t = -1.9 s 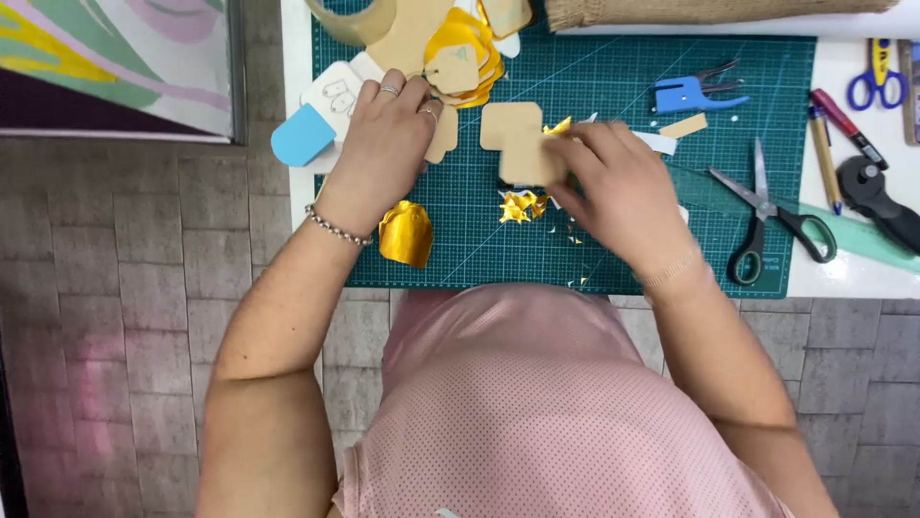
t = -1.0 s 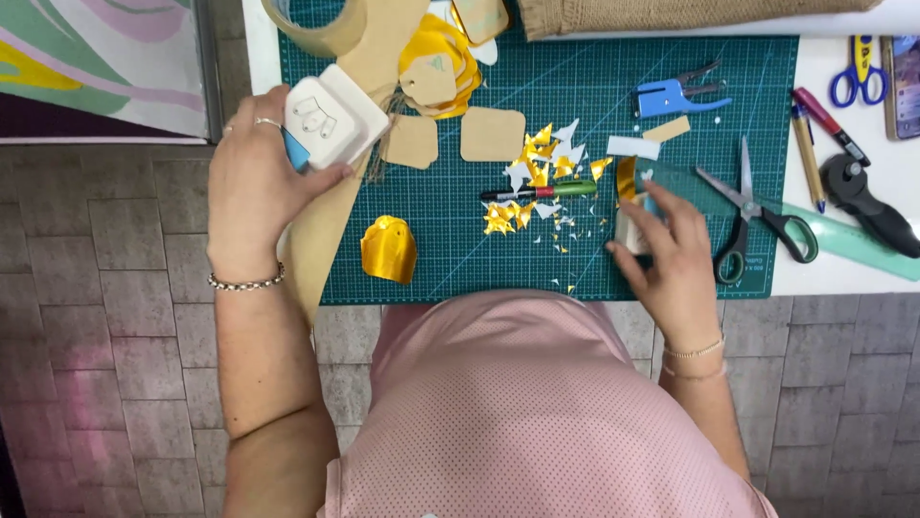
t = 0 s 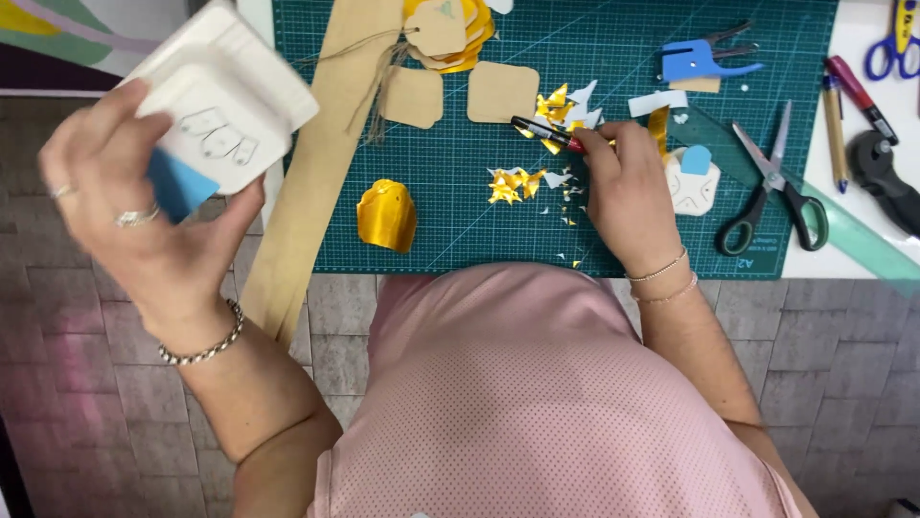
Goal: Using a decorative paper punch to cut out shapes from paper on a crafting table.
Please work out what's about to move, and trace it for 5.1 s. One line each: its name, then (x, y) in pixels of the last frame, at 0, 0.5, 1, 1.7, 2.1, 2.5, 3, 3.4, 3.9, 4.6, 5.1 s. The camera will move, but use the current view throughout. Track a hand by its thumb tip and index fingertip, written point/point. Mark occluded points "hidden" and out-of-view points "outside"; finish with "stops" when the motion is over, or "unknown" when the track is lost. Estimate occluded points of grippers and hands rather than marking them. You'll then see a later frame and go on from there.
large white tag punch with blue lever: (213, 122) (260, 233) (286, 258) (477, 262) (527, 227) (520, 221) (511, 215) (512, 217) (532, 223) (586, 159) (630, 158)
kraft paper card: (502, 94) (502, 94) (502, 94) (502, 94) (502, 94) (504, 81) (585, 138) (600, 222) (633, 238) hidden hidden
green and red marker with black cap: (563, 140) (565, 233) (481, 200) (611, 74) (610, 74) (609, 74) (608, 73) (608, 73) (608, 73) (608, 73) hidden
gold and white foil scraps: (546, 147) (546, 147) (558, 123) (566, 77) (566, 84) (566, 84) (566, 84) (566, 84) (566, 84) hidden hidden
left hand: (252, 150)/(161, 124) (311, 269)/(194, 256) (319, 296)/(216, 280) (472, 316)/(447, 253) (513, 265)/(512, 207) (508, 271)/(514, 197) (482, 266)/(477, 191) (481, 250)/(505, 202) (517, 236)/(525, 202) (596, 181)/(523, 70) (608, 216)/(561, 56)
right hand: (605, 155)/(582, 127) (558, 241)/(510, 243) (494, 211)/(463, 205) (597, 94)/(604, 108) (538, 96)/(545, 50) (533, 100)/(519, 36) (585, 171)/(605, 102) (583, 240)/(592, 194) (575, 277)/(584, 209) (651, 208)/(626, 192) (675, 242)/(668, 177)

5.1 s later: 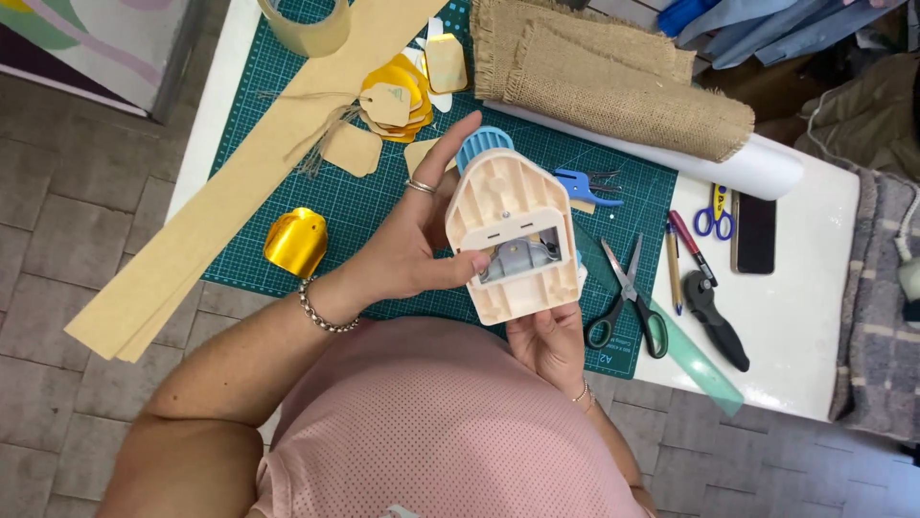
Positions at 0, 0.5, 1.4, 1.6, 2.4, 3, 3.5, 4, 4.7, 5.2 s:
large white tag punch with blue lever: (513, 230) (512, 223) (499, 211) (498, 214) (498, 218) (503, 219) (498, 219) stops
left hand: (483, 262)/(465, 131) (484, 243)/(479, 111) (460, 232)/(467, 94) (458, 236)/(468, 95) (461, 242)/(471, 103) (464, 244)/(480, 101) (464, 243)/(478, 105) (466, 241)/(470, 103) (458, 216)/(468, 157) (458, 225)/(471, 180)
right hand: (539, 307)/(542, 255) (532, 306)/(540, 251) (523, 302)/(532, 243) (517, 302)/(532, 248) (521, 310)/(530, 253) (523, 310)/(531, 250) (519, 314)/(537, 255) (525, 308)/(530, 254) (521, 295)/(531, 263) (516, 306)/(529, 265)

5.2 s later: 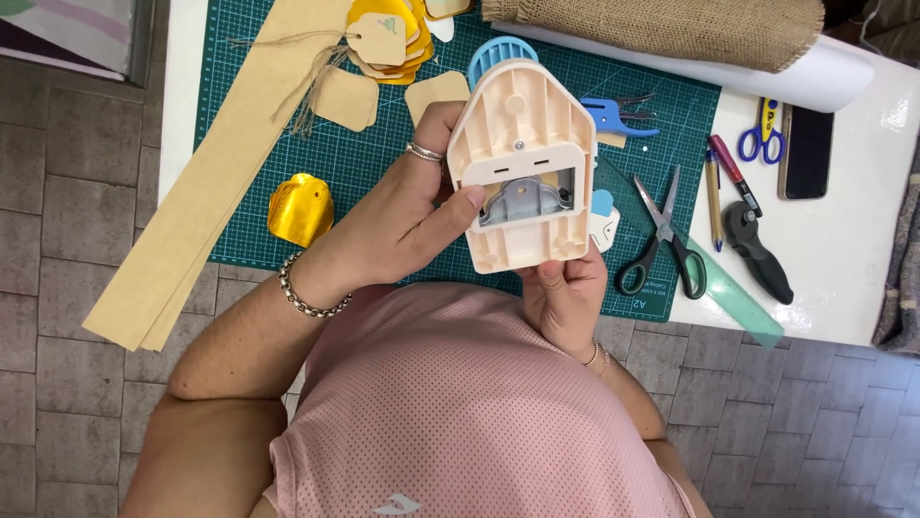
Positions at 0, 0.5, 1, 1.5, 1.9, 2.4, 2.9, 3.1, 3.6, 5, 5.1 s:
large white tag punch with blue lever: (522, 163) (529, 165) (532, 164) (529, 158) (529, 164) (534, 176) (519, 174) (518, 173) (519, 191) (503, 188) (504, 188)
left hand: (481, 188)/(490, 128) (484, 198)/(495, 131) (488, 199)/(498, 130) (489, 194)/(496, 125) (488, 192)/(497, 131) (489, 208)/(503, 142) (481, 206)/(473, 158) (482, 202)/(467, 170) (488, 213)/(479, 182) (476, 205)/(461, 175) (477, 206)/(460, 175)
right hand: (546, 263)/(556, 215) (547, 265)/(560, 215) (551, 262)/(556, 211) (556, 258)/(561, 203) (548, 256)/(568, 195) (570, 285)/(566, 199) (560, 279)/(560, 217) (575, 270)/(557, 206) (545, 205)/(573, 142) (526, 197)/(540, 185) (523, 196)/(537, 184)

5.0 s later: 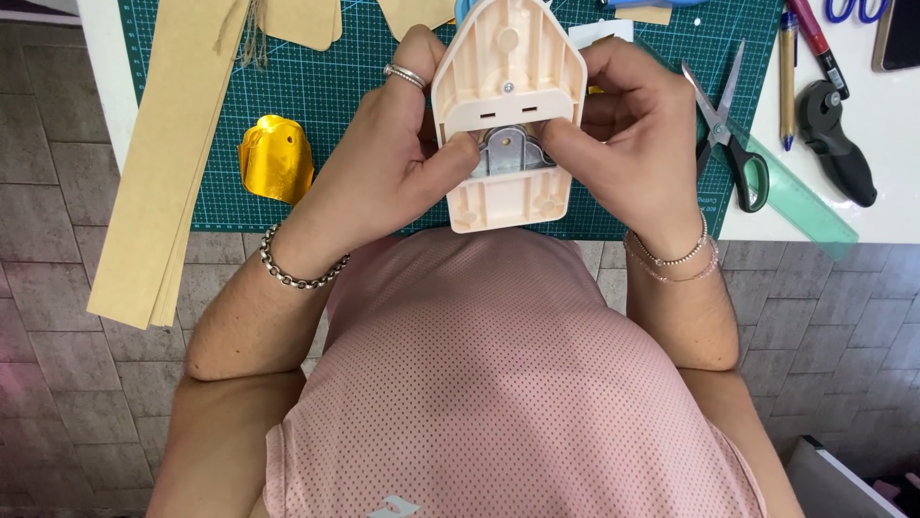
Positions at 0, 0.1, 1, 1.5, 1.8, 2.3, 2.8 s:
right hand: (539, 116)/(557, 98) (535, 114)/(553, 97) (543, 138)/(563, 108) (542, 139)/(561, 107) (541, 139)/(563, 107) (536, 136)/(561, 101) (532, 135)/(556, 103)

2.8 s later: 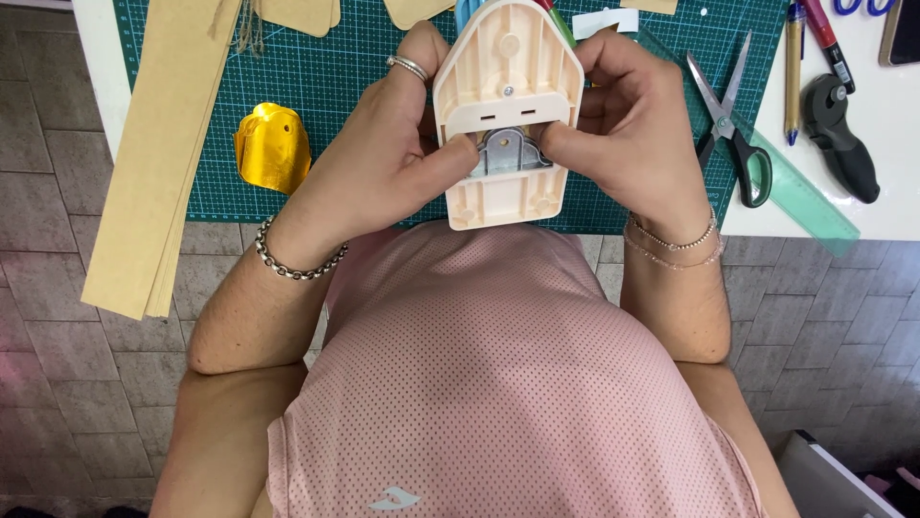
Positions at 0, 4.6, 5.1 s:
large white tag punch with blue lever: (507, 109) hidden (50, 142)
kraft paper card: hidden (527, 171) (370, 160)
right hand: (534, 126)/(558, 94) (546, 141)/(550, 124) (400, 161)/(426, 139)

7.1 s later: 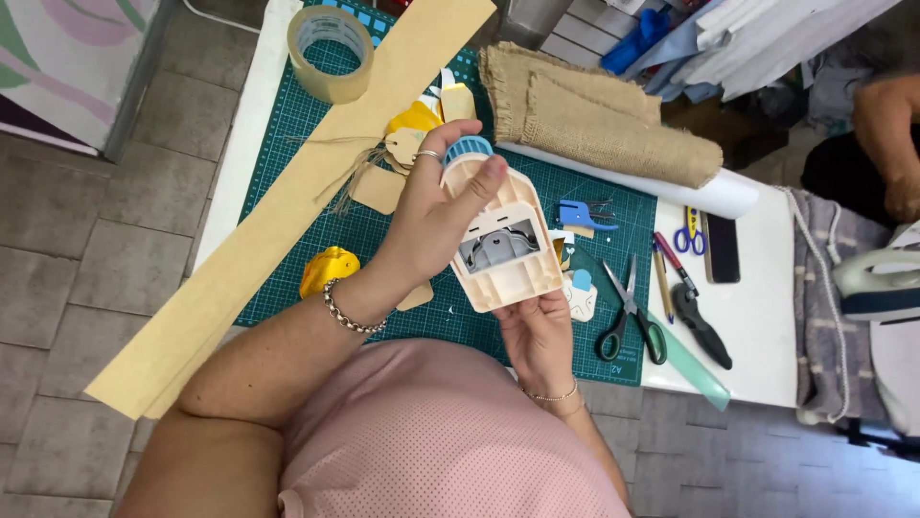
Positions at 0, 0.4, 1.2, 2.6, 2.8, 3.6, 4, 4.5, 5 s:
left hand: (495, 163)/(476, 127) (513, 176)/(496, 131) (515, 180)/(499, 133) (510, 180)/(493, 131) (510, 179)/(493, 129) (511, 180)/(493, 131) (513, 181)/(498, 135) (514, 181)/(498, 136) (496, 161)/(491, 125)
right hand: (529, 288)/(526, 261) (529, 303)/(533, 255) (537, 308)/(540, 251) (535, 309)/(535, 257) stops

